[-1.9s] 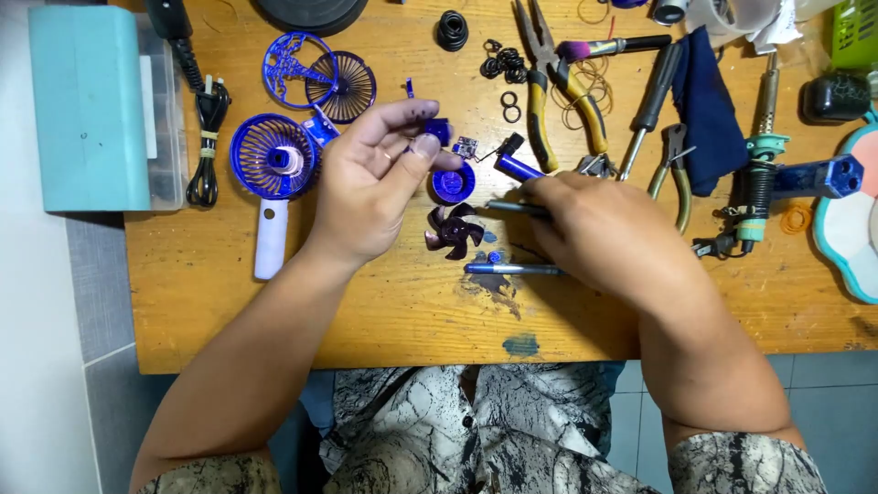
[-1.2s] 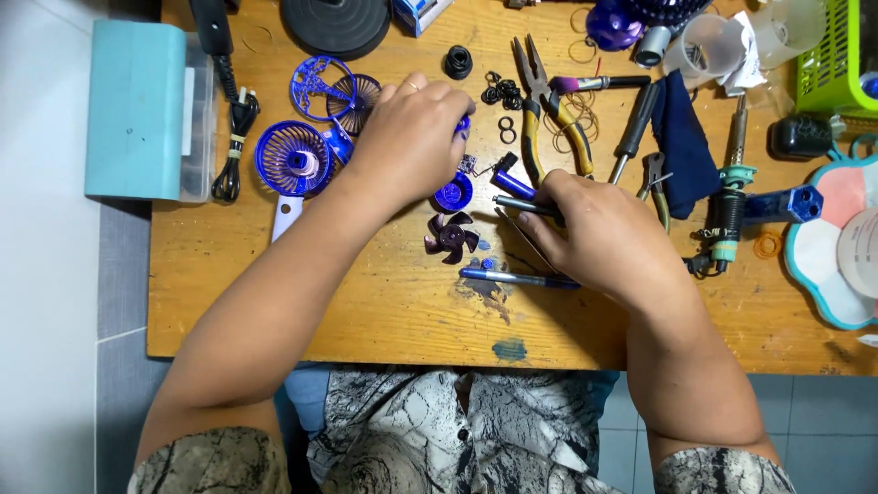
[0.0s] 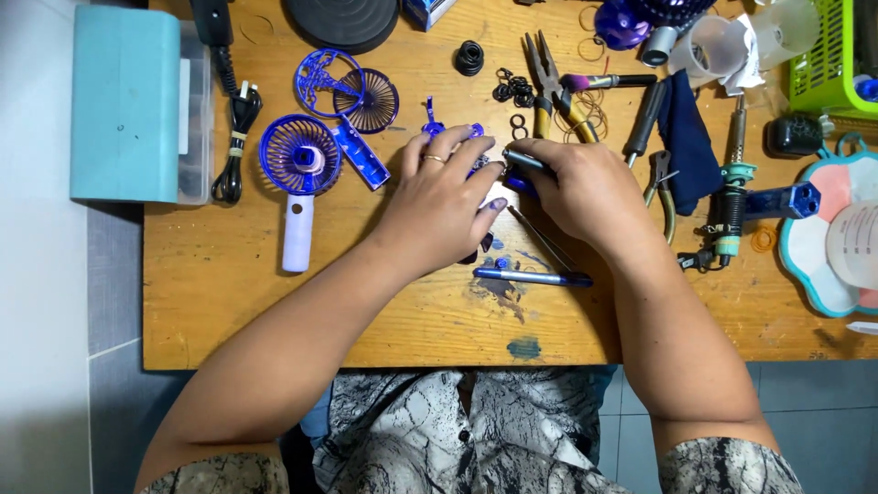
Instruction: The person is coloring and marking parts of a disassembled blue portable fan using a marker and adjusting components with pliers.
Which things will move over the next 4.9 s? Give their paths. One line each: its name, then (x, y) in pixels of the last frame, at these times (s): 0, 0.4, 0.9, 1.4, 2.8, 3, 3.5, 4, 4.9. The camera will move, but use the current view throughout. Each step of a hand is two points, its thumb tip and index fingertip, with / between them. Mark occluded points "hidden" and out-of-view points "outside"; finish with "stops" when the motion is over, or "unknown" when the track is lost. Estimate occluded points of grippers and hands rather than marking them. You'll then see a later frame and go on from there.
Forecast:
slim grey metal pen-like tool: (530, 162) (523, 172) (554, 149) (552, 171) (587, 135) (580, 137) (568, 137) (533, 158) (519, 173)
left hand: (500, 204)/(496, 170) (499, 207)/(491, 180) (502, 186)/(504, 154) (510, 197)/(523, 172) (503, 156)/(495, 131) (497, 161)/(493, 132) (475, 160)/(474, 129) (466, 160)/(483, 131) (467, 160)/(479, 137)
right hand: (534, 174)/(512, 143) (533, 183)/(510, 161) (542, 153)/(535, 144) (525, 188)/(527, 173) (579, 152)/(583, 124) (573, 158)/(577, 126) (568, 158)/(569, 126) (534, 175)/(528, 142) (524, 173)/(516, 144)

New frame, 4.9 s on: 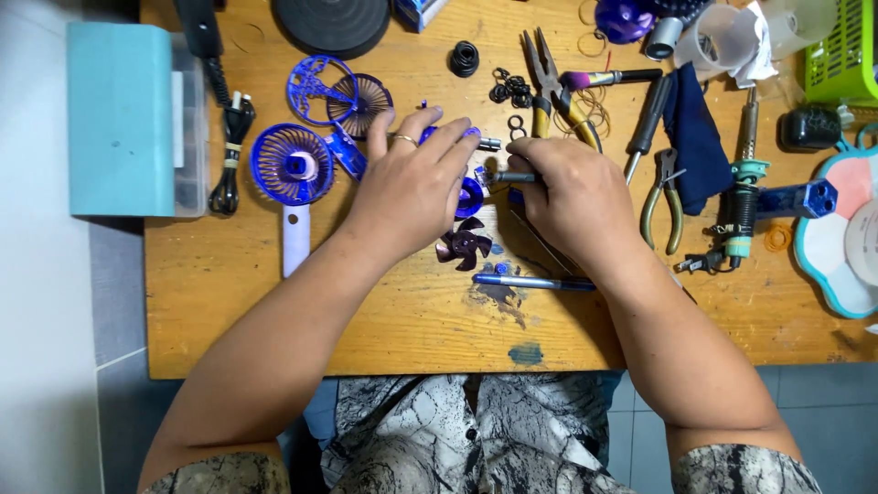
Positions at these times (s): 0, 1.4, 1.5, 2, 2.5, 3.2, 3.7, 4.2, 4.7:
slim grey metal pen-like tool: (517, 177) (542, 173) (550, 159) (533, 144) (525, 154) stops
left hand: (463, 166)/(475, 142) (469, 161)/(466, 145) (466, 164)/(462, 151) (476, 223)/(473, 178) (413, 173)/(405, 148) (409, 175)/(415, 172) (429, 179)/(437, 160) (427, 173)/(425, 152) (461, 213)/(457, 186)
right hand: (522, 177)/(513, 147) (537, 170)/(541, 142) (543, 173)/(547, 138) (539, 171)/(539, 143) (528, 179)/(530, 151) (533, 175)/(535, 155) (532, 179)/(530, 156) (531, 183)/(529, 160) (522, 207)/(512, 190)

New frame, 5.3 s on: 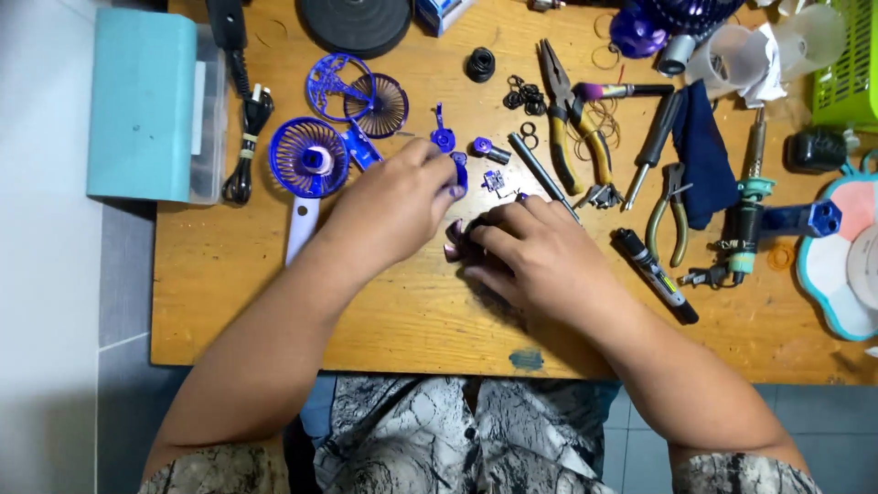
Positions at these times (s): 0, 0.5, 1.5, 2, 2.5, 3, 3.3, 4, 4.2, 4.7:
blue fan housing with lavender handle: (307, 176) (307, 176) (307, 176) (307, 176) (307, 176) (307, 176) (307, 176) (521, 111) (520, 80) (549, 161)
dark navy cloth: (702, 155) (702, 155) (702, 155) (702, 155) (697, 116) (738, 127) (732, 146) (607, 163) (581, 164) (539, 234)
dark purple fan propeller: (464, 240) (472, 252) (476, 134) (466, 110) stops
round blue plastic cup-shaped cap: (458, 174) (457, 189) (453, 218) (473, 218) (472, 222) (478, 215) stops
left hand: (451, 192)/(451, 183) (449, 213)/(450, 176) (438, 234)/(435, 225) (463, 242)/(459, 222) (473, 247)/(490, 191) (467, 262)/(461, 210) (331, 235)/(272, 195) (516, 197)/(511, 175) (517, 167)/(516, 133) (531, 219)/(521, 203)
right hand: (469, 269)/(475, 237) (460, 273)/(470, 232) (462, 147)/(471, 117) (472, 135)/(460, 105) (687, 150)/(705, 143) (799, 117)/(797, 122) (802, 148)/(796, 170) (670, 156)/(656, 149) (634, 158)/(630, 150) (564, 203)/(576, 177)

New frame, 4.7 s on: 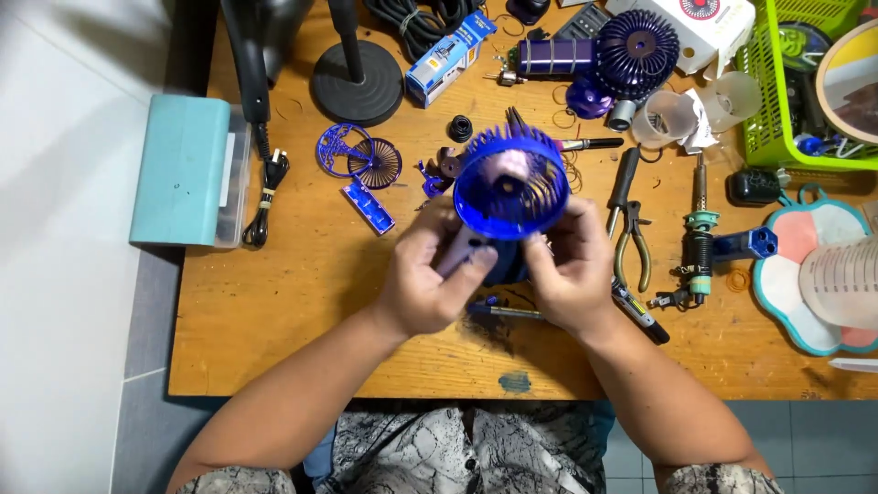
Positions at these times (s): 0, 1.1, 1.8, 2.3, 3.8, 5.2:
blue fan housing with lavender handle: (505, 196) (508, 197) (541, 232) (546, 237) (523, 242) (501, 261)
dark navy cloth: (510, 259) (572, 196) (506, 187) (512, 196) (547, 217) (526, 283)
left hand: (492, 240)/(486, 230) (496, 248)/(479, 242) (511, 271)/(498, 253) (518, 278)/(501, 261) (507, 276)/(491, 272) (504, 263)/(526, 232)
right hand: (528, 232)/(535, 210) (610, 200)/(576, 209) (529, 221)/(543, 213) (536, 216)/(550, 233) (558, 201)/(544, 190) (522, 242)/(510, 223)

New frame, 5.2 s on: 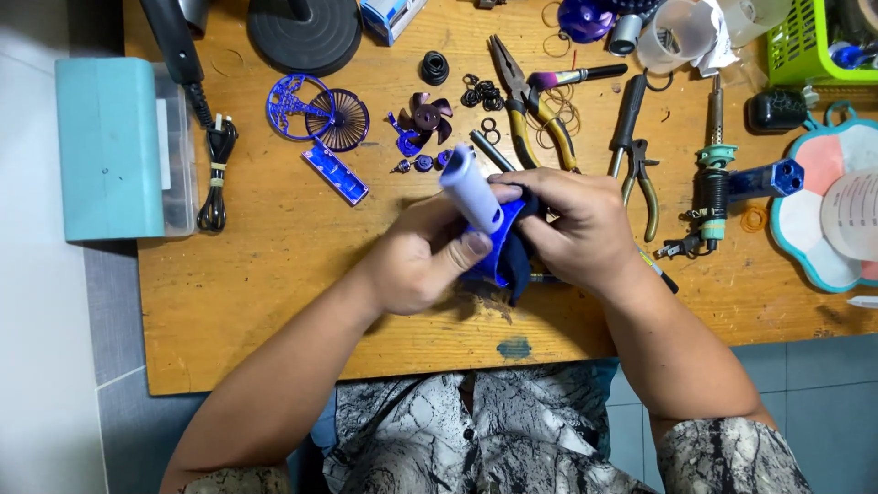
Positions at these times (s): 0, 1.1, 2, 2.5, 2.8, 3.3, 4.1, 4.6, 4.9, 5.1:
blue fan housing with lavender handle: (490, 231) (483, 224) (511, 201) (508, 207) (510, 211) (511, 212) (523, 221) (544, 209) (512, 224) (526, 193)
dark navy cloth: (520, 254) (516, 253) (532, 239) (545, 215) (526, 234) (542, 216) (499, 172) (562, 139) (551, 204) (568, 160)
left hand: (492, 235)/(516, 195) (483, 205)/(497, 190) (499, 261)/(493, 171) (497, 268)/(494, 178) (499, 267)/(489, 183) (501, 271)/(495, 184) (506, 288)/(491, 194) (477, 239)/(502, 210) (517, 272)/(527, 202) (499, 238)/(492, 240)
right hand: (514, 203)/(497, 183) (511, 210)/(488, 181) (536, 169)/(544, 188) (560, 199)/(541, 172) (529, 192)/(540, 218) (538, 189)/(525, 182) (499, 217)/(492, 189) (534, 173)/(553, 135) (529, 183)/(540, 157) (535, 163)/(568, 121)

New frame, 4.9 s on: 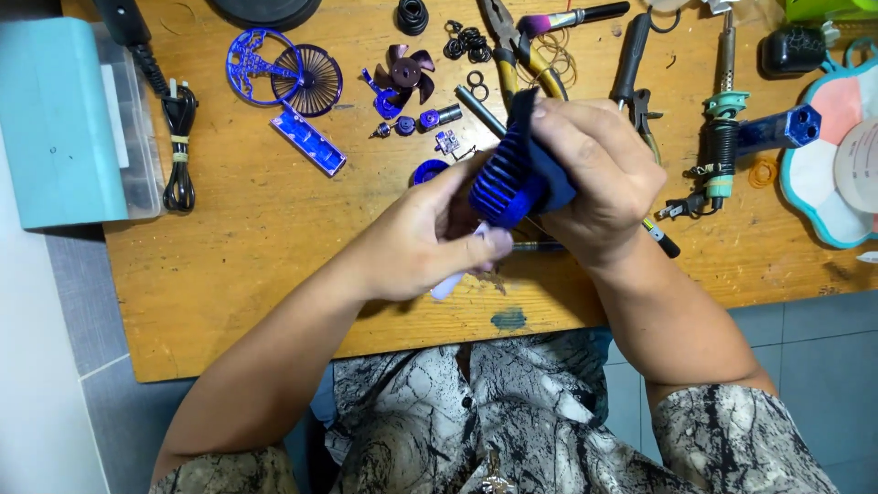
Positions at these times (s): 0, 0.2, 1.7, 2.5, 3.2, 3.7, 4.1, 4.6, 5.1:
blue fan housing with lavender handle: (502, 192) (517, 157) (541, 210) (519, 150) (513, 143) (502, 141) (510, 158) (529, 169) (530, 171)
dark navy cloth: (545, 167) (562, 117) (552, 147) (566, 176) (561, 164) (539, 165) (550, 163) (563, 192) (522, 247)
left hand: (509, 245)/(518, 166) (489, 208)/(482, 210) (496, 249)/(486, 232) (490, 212)/(507, 209) (492, 214)/(495, 220) (483, 216)/(507, 207) (498, 225)/(461, 255) (501, 234)/(503, 202) (476, 229)/(466, 188)
right hand: (520, 145)/(531, 114) (526, 122)/(561, 70) (558, 145)/(585, 126) (517, 151)/(527, 147) (524, 146)/(555, 112) (526, 158)/(540, 123) (494, 153)/(517, 152) (510, 171)/(545, 158) (498, 183)/(526, 188)

